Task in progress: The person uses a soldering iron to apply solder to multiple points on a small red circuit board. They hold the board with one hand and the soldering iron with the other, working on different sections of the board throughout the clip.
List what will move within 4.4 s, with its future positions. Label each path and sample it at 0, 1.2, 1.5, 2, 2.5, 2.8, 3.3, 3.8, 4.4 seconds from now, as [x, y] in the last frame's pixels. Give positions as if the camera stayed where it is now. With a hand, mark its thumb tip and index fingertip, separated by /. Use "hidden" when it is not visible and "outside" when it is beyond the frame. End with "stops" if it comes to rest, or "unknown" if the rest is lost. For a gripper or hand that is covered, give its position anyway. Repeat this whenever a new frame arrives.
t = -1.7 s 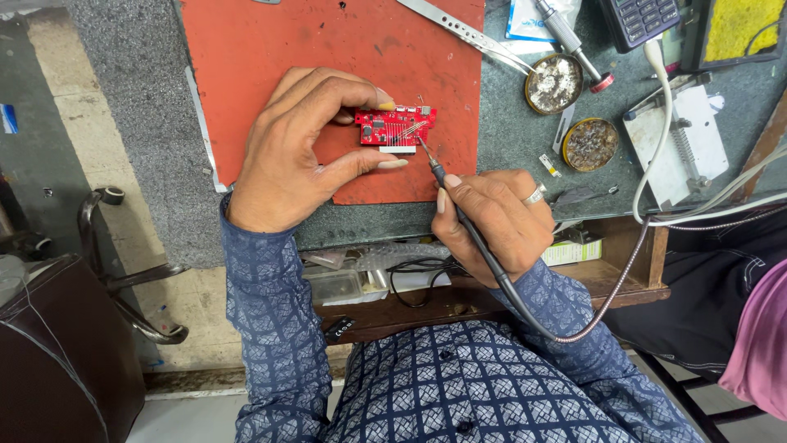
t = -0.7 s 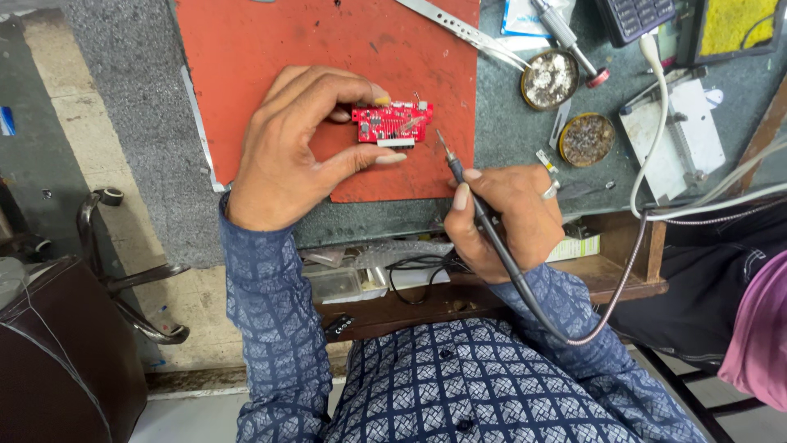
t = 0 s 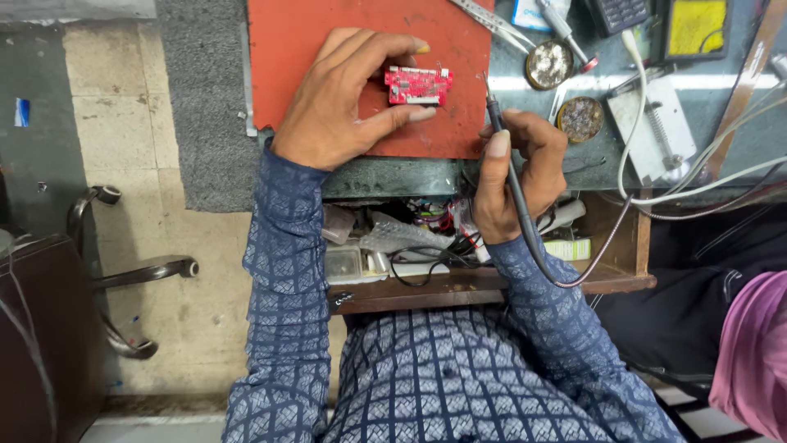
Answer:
small red circuit board: [417, 85] [419, 113] [419, 113] [420, 117] [419, 120] [420, 123] stops
soldering iron with dark handle: [515, 191] [591, 143] [569, 173] [554, 176] [543, 183] [545, 177] [542, 183] [531, 186] [530, 186]
left hand: [425, 118]/[417, 45] [428, 143]/[421, 77] [419, 145]/[421, 88] [419, 136]/[420, 95] [430, 155]/[419, 99] [430, 166]/[420, 104] [432, 167]/[427, 105] [434, 161]/[424, 113] [433, 159]/[423, 110]
right hand: [502, 137]/[516, 118] [520, 95]/[530, 86] [503, 126]/[510, 118] [495, 141]/[501, 133] [483, 142]/[489, 122] [485, 138]/[492, 117] [481, 147]/[492, 130] [471, 151]/[479, 130] [472, 148]/[476, 127]

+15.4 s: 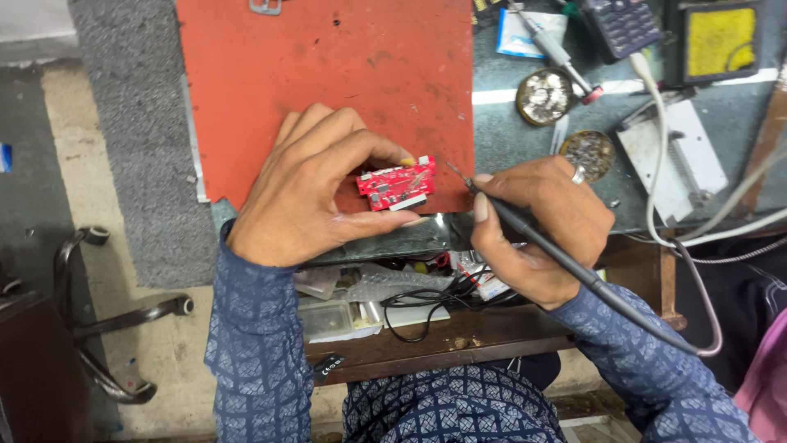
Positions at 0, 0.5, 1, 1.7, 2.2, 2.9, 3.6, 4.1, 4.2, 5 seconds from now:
soldering iron with dark handle: [553, 251] [649, 175] [624, 188] [589, 200] [591, 198] [578, 232] [533, 251] stops
right hand: [484, 199]/[494, 184] [579, 120]/[589, 108] [586, 138]/[601, 129] [566, 142]/[579, 136] [568, 144]/[581, 135] [535, 182]/[553, 161] [479, 212]/[486, 197] stops

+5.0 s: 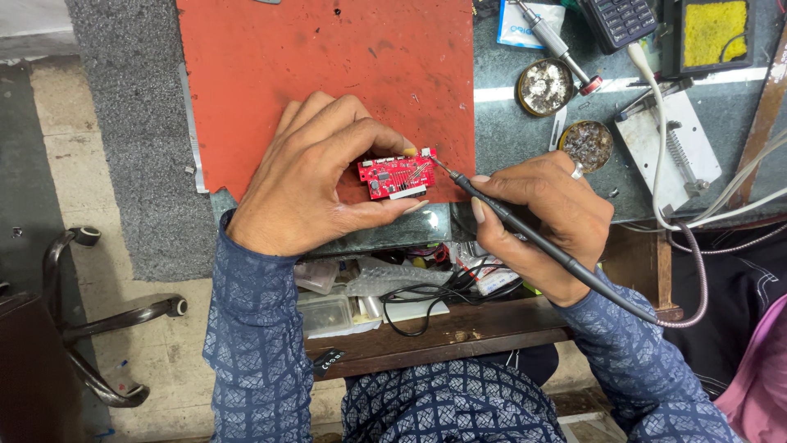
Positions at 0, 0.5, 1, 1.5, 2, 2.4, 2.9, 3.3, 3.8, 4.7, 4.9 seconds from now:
small red circuit board: [397, 175] [398, 174] [398, 174] [397, 175] [385, 159] [383, 155] [400, 130] [396, 153] [395, 160] stops
soldering iron with dark handle: [535, 237] [534, 237] [546, 241] [550, 245] [555, 241] [557, 243] [563, 245] [545, 258] [581, 232] [581, 189] [582, 189]
left hand: [416, 212]/[402, 153] [416, 210]/[402, 152] [416, 210]/[405, 151] [412, 219]/[406, 138] [417, 206]/[406, 124] [425, 201]/[409, 107] [395, 102]/[370, 68] [384, 153]/[383, 112] [393, 182]/[397, 133] [386, 177]/[400, 130] [388, 179]/[398, 126]
right hand: [478, 198]/[486, 184] [477, 197]/[484, 184] [492, 201]/[501, 184] [504, 197]/[508, 183] [514, 191]/[516, 178] [521, 185]/[525, 166] [528, 189]/[536, 163] [480, 205]/[497, 184] [493, 204]/[502, 188] [483, 181]/[493, 175] [482, 180]/[491, 174]

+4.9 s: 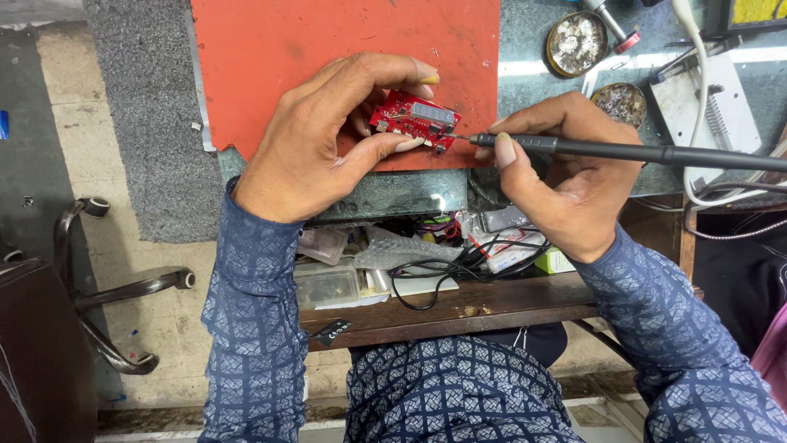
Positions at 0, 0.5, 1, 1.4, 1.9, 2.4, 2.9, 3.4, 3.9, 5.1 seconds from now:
soldering iron with dark handle: [611, 150] [611, 155] [606, 156] [599, 173] [597, 180] [593, 179] [593, 180] [594, 181] [604, 185] [598, 180]
left hand: [405, 138]/[417, 78] [414, 141]/[422, 74] [413, 143]/[417, 78] [413, 151]/[419, 79] [413, 149]/[425, 76] [413, 151]/[425, 78] [413, 147]/[421, 75] [413, 148]/[424, 74] [418, 145]/[420, 72] [422, 146]/[420, 68]

